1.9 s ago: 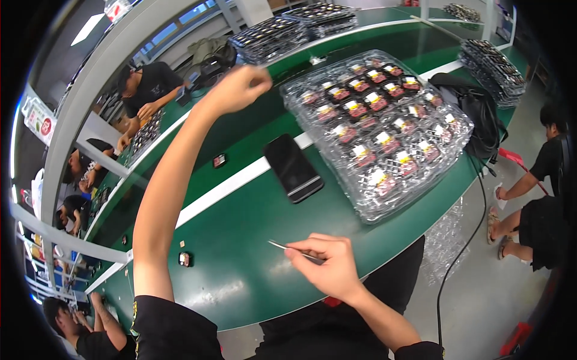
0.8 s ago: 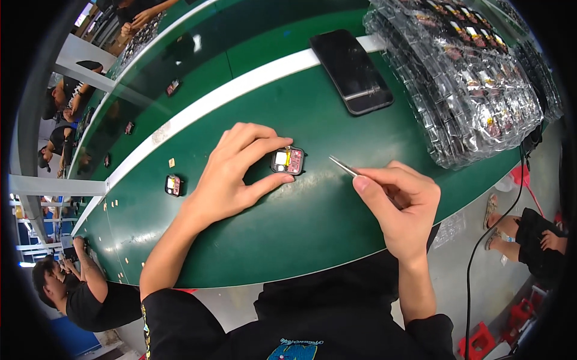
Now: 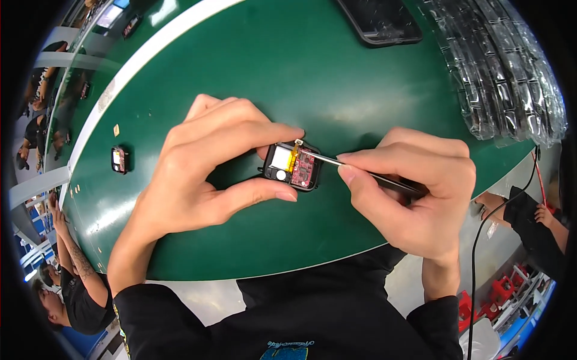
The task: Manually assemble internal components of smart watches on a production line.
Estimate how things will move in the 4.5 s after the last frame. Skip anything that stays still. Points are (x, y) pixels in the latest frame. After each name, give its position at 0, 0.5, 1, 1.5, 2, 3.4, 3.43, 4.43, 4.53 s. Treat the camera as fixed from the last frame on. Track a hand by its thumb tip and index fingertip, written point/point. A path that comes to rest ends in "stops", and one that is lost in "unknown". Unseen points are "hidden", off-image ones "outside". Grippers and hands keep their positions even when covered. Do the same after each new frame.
metal tweezers: (356, 170) (358, 171) (342, 162) (353, 172) (351, 176) (374, 150) (376, 146) (374, 146) (369, 149)
open black smartwatch case: (292, 166) (292, 164) (291, 160) (285, 171) (282, 175) hidden hidden hidden hidden
open black smartwatch case: (132, 26) (132, 26) (132, 26) hidden hidden hidden hidden outside outside
left hand: (284, 209)/(285, 134) (283, 216)/(280, 135) (284, 212)/(276, 132) (276, 224)/(276, 137) (280, 224)/(275, 150) unknown
right hand: (355, 171)/(347, 160) (356, 172)/(348, 156) (349, 166)/(341, 148) (355, 174)/(345, 158) (349, 175)/(336, 160) (360, 148)/(359, 128) (358, 148)/(356, 128) (364, 142)/(360, 128) (359, 145)/(355, 131)

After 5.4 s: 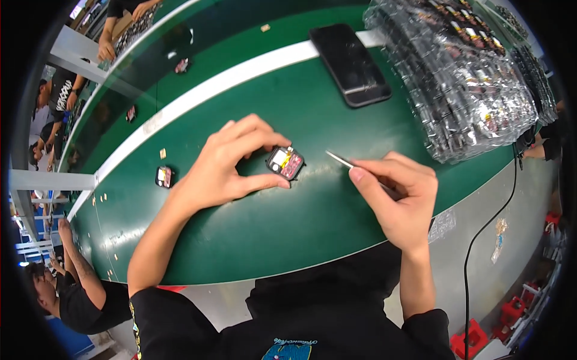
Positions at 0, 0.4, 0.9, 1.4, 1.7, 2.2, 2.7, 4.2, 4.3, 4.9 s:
metal tweezers: (361, 172) (356, 188) (343, 192) (335, 189) (335, 190) (342, 194) (343, 196) (350, 190) (352, 188) (363, 177)
open black smartwatch case: (286, 163) (293, 183) (298, 194) (297, 191) (294, 193) (294, 195) (295, 198) (293, 191) (294, 191) outside
left hand: (282, 188)/(286, 144) (285, 211)/(291, 165) (286, 226)/(293, 167) (288, 226)/(290, 166) (283, 227)/(289, 168) (282, 232)/(291, 171) (285, 231)/(291, 176) (287, 218)/(296, 173) (288, 216)/(296, 172) (410, 14)/outside
right hand: (354, 172)/(356, 161) (353, 185)/(352, 176) (340, 193)/(334, 186) (341, 194)/(334, 177) (341, 192)/(333, 178) (340, 195)/(332, 185) (341, 197)/(332, 187) (345, 190)/(345, 181) (349, 186)/(348, 173) (354, 172)/(352, 161)

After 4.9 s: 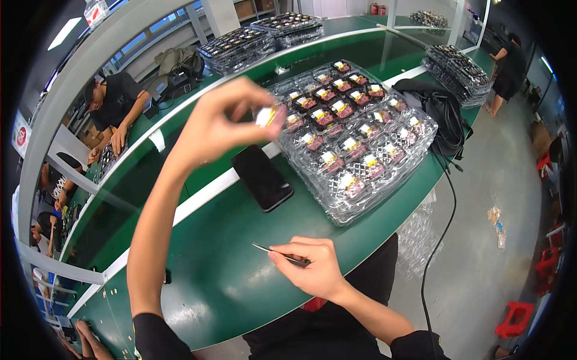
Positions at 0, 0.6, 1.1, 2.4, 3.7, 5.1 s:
metal tweezers: (281, 256) (280, 253) (288, 249) (284, 252) (265, 277) (259, 283)
open black smartwatch case: (271, 118) (323, 75) stops
open black smartwatch case: (203, 159) (203, 159) (243, 134) (223, 251) (247, 291) (246, 298)
left hand: (271, 135)/(269, 109) (264, 73)/(263, 70) (252, 137)/(252, 132) (228, 261)/(225, 237) (241, 311)/(233, 273) (235, 316)/(229, 277)
right hand: (273, 254)/(270, 247) (274, 252)/(272, 245) (281, 248)/(279, 242) (279, 252)/(277, 246) (265, 278)/(258, 274) (265, 283)/(254, 276)

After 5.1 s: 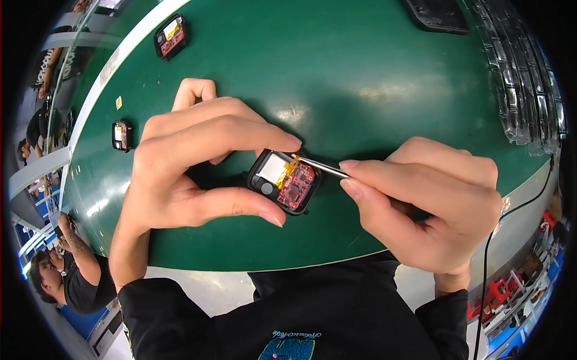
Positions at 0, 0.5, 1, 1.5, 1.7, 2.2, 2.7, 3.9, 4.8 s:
metal tweezers: (356, 179) (356, 181) (354, 182) (365, 183) (385, 168) (398, 164) (388, 142) (401, 145) (363, 161)
open black smartwatch case: (284, 181) (286, 182) (285, 183) (286, 183) (287, 168) (276, 65) hidden hidden hidden
open black smartwatch case: (171, 37) (171, 37) (171, 37) (171, 37) (171, 37) hidden hidden (208, 81) (293, 151)
left hand: (273, 243)/(273, 141) (274, 236)/(277, 144) (276, 236)/(275, 153) (279, 229)/(279, 153) (280, 207)/(282, 137) (302, 113)/outside unknown
right hand: (362, 180)/(354, 162) (364, 180)/(353, 165) (361, 179)/(349, 164) (367, 181)/(360, 169) (375, 166)/(374, 150) (380, 161)/(387, 140) (380, 142)/(377, 122) (389, 141)/(394, 121) (358, 160)/(352, 147)

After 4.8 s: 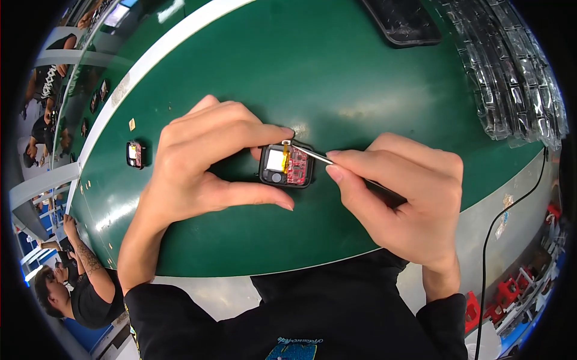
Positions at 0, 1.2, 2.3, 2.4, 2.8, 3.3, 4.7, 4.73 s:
metal tweezers: (347, 171) (331, 167) (338, 183) (338, 183) (344, 184) (334, 185) (384, 150) (389, 147)
open black smartwatch case: (287, 166) (279, 165) (269, 177) (270, 177) (275, 181) (274, 179) hidden hidden
left hand: (277, 208)/(279, 130) (271, 211)/(267, 133) (258, 230)/(264, 144) (258, 231)/(266, 144) (266, 233)/(269, 156) (270, 224)/(267, 153) unknown
right hand: (343, 170)/(335, 160) (342, 171)/(331, 155) (338, 181)/(325, 169) (339, 180)/(327, 168) (342, 182)/(328, 170) (338, 180)/(325, 172) (377, 147)/(377, 133) (379, 147)/(380, 134)

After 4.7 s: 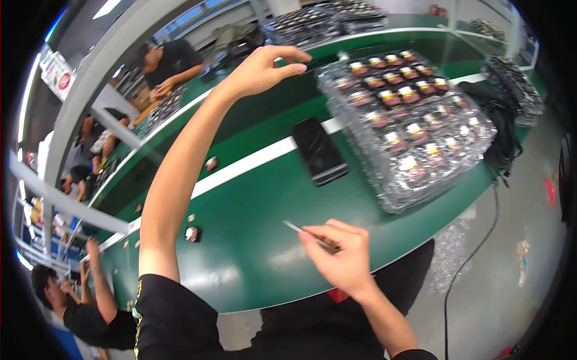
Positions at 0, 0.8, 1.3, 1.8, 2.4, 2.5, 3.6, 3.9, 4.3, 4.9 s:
metal tweezers: (311, 236) (313, 238) (313, 238) (314, 239) (313, 237) (313, 237) (293, 250) (294, 251) (286, 248) (294, 253)
open black smartwatch case: (211, 164) (192, 173) (196, 191) (200, 200) stops
open black smartwatch case: hidden (187, 175) (188, 197) (187, 205) stops
open black smartwatch case: (139, 207) (139, 207) (139, 207) (141, 204) (243, 239) (244, 238) (264, 252) (264, 251) (264, 251) (263, 256)
left hand: (303, 75)/(307, 63) (200, 178)/(192, 169) (202, 199)/(198, 186) (151, 201)/(145, 198) (263, 261)/(270, 230) (263, 261)/(268, 228) (265, 277)/(264, 237) (266, 277)/(260, 239) (265, 277)/(260, 238) (259, 280)/(260, 241)
right hand: (305, 236)/(306, 230) (307, 237)/(308, 231) (307, 237)/(309, 232) (308, 237)/(308, 233) (308, 236)/(308, 230) (308, 236)/(308, 230) (292, 251)/(286, 245) (293, 253)/(286, 245) (292, 250)/(280, 240) (294, 254)/(287, 246)

